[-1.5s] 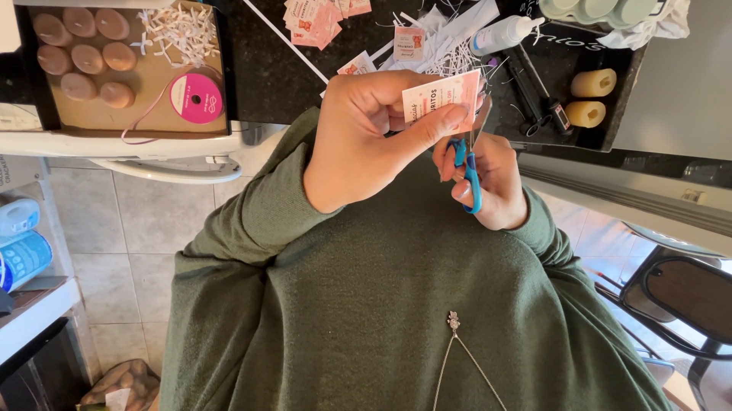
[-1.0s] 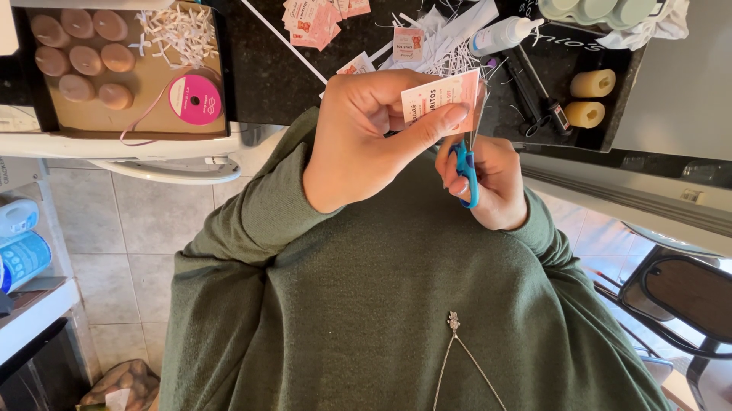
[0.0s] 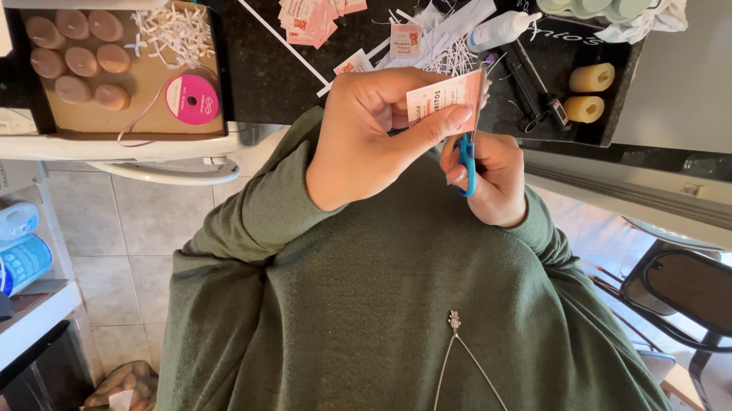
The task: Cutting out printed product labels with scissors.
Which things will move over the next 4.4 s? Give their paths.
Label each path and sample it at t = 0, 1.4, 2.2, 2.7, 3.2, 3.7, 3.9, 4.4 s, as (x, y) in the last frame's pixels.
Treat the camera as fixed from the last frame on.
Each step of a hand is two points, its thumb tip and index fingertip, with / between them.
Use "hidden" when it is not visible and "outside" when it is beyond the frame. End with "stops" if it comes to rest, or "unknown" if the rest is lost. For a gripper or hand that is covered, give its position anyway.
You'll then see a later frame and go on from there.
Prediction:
blue-handled scissors: (470, 143) (462, 149) (465, 147) (463, 145) (461, 141) (464, 139) (464, 135) (476, 86)
pink teddy bear label: (445, 103) (421, 101) (428, 94) (428, 91) (428, 90) (432, 94) (432, 94) (388, 55)
left hand: (465, 115)/(463, 116) (448, 105)/(448, 120) (453, 105)/(454, 117) (448, 105)/(413, 135) (447, 101)/(408, 134) (451, 108)/(446, 117) (451, 107)/(450, 113) (404, 67)/(394, 75)
right hand: (453, 173)/(457, 179) (449, 184)/(438, 166) (451, 177)/(442, 171) (449, 174)/(446, 178) (447, 174)/(449, 179) (450, 172)/(451, 177) (449, 166)/(450, 175) (471, 91)/(466, 126)

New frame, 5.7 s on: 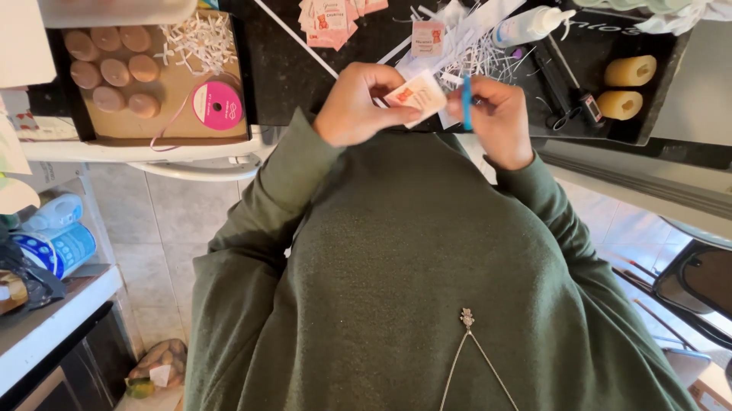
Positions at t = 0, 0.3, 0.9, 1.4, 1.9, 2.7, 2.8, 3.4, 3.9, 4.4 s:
blue-handled scissors: (467, 82) (473, 70) (469, 181) (467, 172) (466, 171) (462, 169) (462, 169) (466, 166) (465, 159) (471, 151)
pink teddy bear label: (415, 98) (427, 107) (418, 123) (423, 125) (420, 125) (422, 125) (421, 125) (428, 133) (425, 128) (426, 100)
left hand: (420, 115)/(411, 105) (441, 134)/(445, 129) (433, 141)/(437, 136) (439, 142)/(447, 144) (435, 143)/(446, 139) (437, 142)/(445, 126) (438, 144)/(445, 126) (445, 149)/(447, 134) (443, 146)/(449, 128) (440, 121)/(441, 125)
right hand: (445, 105)/(449, 102) (447, 100)/(477, 105) (457, 220)/(447, 193) (453, 209)/(446, 186) (452, 205)/(445, 185) (446, 206)/(455, 204) (446, 207)/(456, 202) (450, 204)/(460, 201) (446, 193)/(453, 195) (457, 184)/(463, 196)

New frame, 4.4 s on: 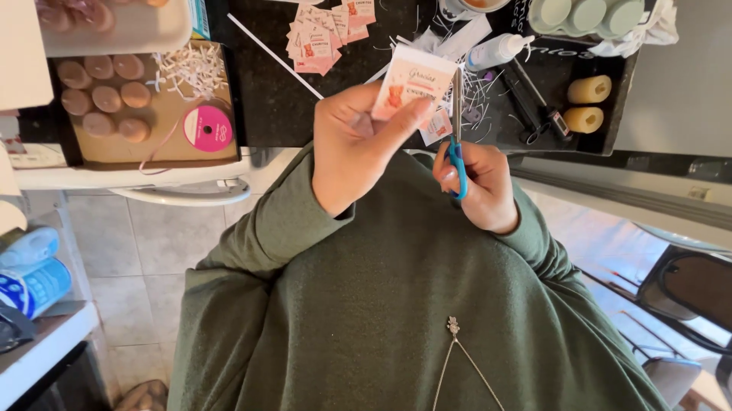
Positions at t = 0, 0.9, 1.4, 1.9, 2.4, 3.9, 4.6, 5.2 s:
blue-handled scissors: (455, 143) (457, 161) (465, 164) (462, 166) (458, 166) (457, 160) (493, 102) (463, 130)
pink teddy bear label: (414, 89) (439, 104) (438, 115) (430, 118) (424, 119) (421, 126) (427, 110) (405, 99)
left hand: (427, 107)/(428, 113) (446, 107)/(427, 130) (446, 117)/(423, 147) (439, 118)/(422, 149) (433, 121)/(421, 143) (434, 126)/(434, 133) (446, 113)/(410, 135) (419, 107)/(423, 99)
right hand: (444, 171)/(450, 188) (453, 193)/(455, 198) (456, 193)/(450, 190) (452, 196)/(448, 190) (446, 197)/(449, 197) (442, 190)/(455, 195) (478, 131)/(465, 156) (455, 171)/(435, 154)

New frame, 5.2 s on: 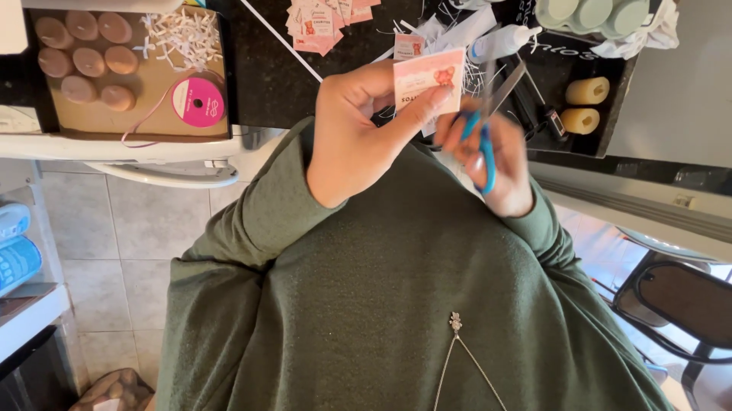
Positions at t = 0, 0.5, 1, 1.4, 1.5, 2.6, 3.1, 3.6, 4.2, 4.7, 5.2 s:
blue-handled scissors: (482, 121) (461, 146) (463, 144) (461, 143) (461, 142) (463, 135) (475, 123) (525, 105) (461, 146) stops
pink teddy bear label: (429, 83) (430, 89) (432, 90) (431, 90) (432, 90) (437, 96) (445, 92) (459, 103) (430, 92) stops
left hand: (444, 93)/(448, 85) (447, 102)/(450, 106) (449, 102)/(453, 99) (449, 101)/(452, 95) (448, 102)/(449, 94) (454, 110)/(458, 100) (459, 104)/(455, 108) (467, 123)/(461, 120) (448, 109)/(442, 128) (446, 106)/(447, 120) (448, 107)/(451, 120)
right hand: (472, 164)/(449, 145) (448, 178)/(438, 164) (452, 175)/(441, 163) (447, 169)/(443, 168) (448, 171)/(444, 172) (449, 167)/(452, 174) (459, 153)/(456, 173) (478, 124)/(480, 128) (448, 180)/(434, 160) stops

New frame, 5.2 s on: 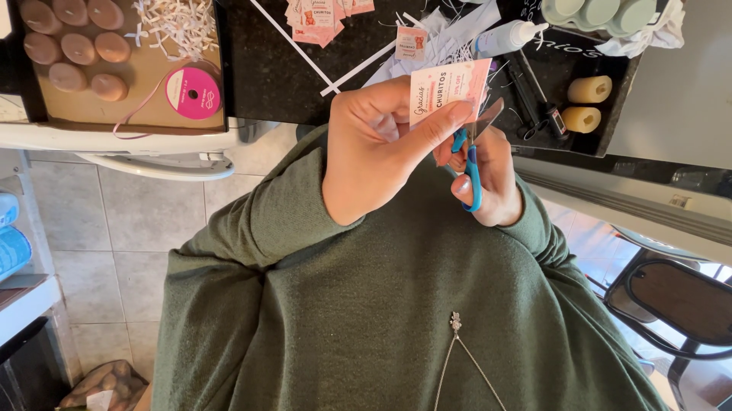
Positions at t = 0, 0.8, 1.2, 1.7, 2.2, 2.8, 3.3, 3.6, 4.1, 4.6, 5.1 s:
blue-handled scissors: (471, 146) (470, 145) (470, 143) (469, 139) (473, 137) (491, 128) (480, 92) (483, 94) (498, 109) (498, 61) (521, 97)
pink teddy bear label: (448, 92) (447, 93) (447, 91) (448, 89) (452, 97) (462, 93) (350, 23) (344, 27) (334, 33) stops
pink teddy bear label: (412, 43) (412, 43) (412, 43) (412, 43) (412, 43) (412, 43) (412, 43) (412, 43) (432, 26) (449, 78) (425, 95)
left hand: (466, 110)/(467, 122) (467, 110)/(464, 125) (469, 107)/(459, 133) (466, 104)/(459, 128) (471, 114)/(468, 116) (500, 106)/(498, 107) (371, 28)/(346, 39) (412, 38)/(410, 21) (430, 35)/(431, 25) (450, 85)/(459, 71) (448, 115)/(451, 89)
right hand: (460, 183)/(444, 161) (459, 180)/(447, 167) (456, 175)/(453, 172) (456, 170)/(458, 173) (460, 169)/(457, 173) (475, 156)/(469, 165) (476, 101)/(471, 135) (476, 104)/(468, 135) (488, 119)/(477, 148) (472, 83)/(473, 91) (501, 142)/(481, 131)

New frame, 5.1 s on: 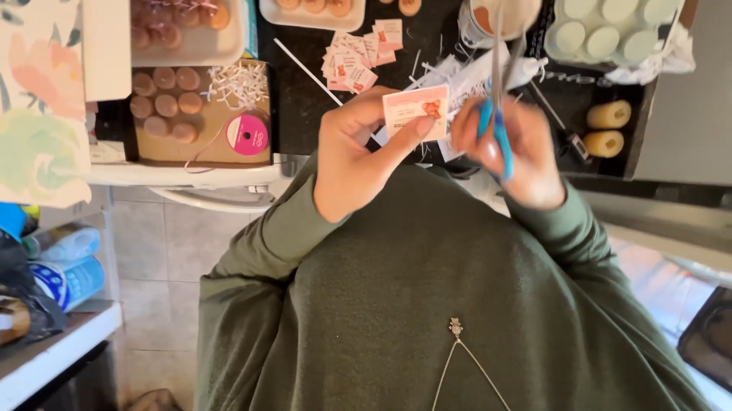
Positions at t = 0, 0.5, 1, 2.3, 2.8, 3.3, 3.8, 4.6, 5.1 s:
blue-handled scissors: (495, 110) (454, 175) (459, 176) (457, 167) (461, 167) (475, 140) (522, 124) (465, 159) (465, 159)
pink teddy bear label: (416, 114) (407, 129) (413, 129) (414, 126) (420, 132) (446, 111) (456, 128) (427, 109) (427, 110)
left hand: (427, 125)/(429, 104) (418, 135)/(425, 151) (423, 135)/(432, 137) (426, 134)/(432, 138) (433, 140)/(440, 140) (456, 121)/(462, 114) (453, 139)/(444, 147) (437, 119)/(439, 136) (436, 123)/(442, 135)
right hand: (478, 148)/(467, 142) (444, 209)/(436, 192) (448, 209)/(442, 189) (444, 197)/(452, 200) (447, 198)/(453, 199) (469, 167)/(468, 194) (479, 146)/(485, 146) (454, 187)/(444, 175) (455, 188)/(446, 176)

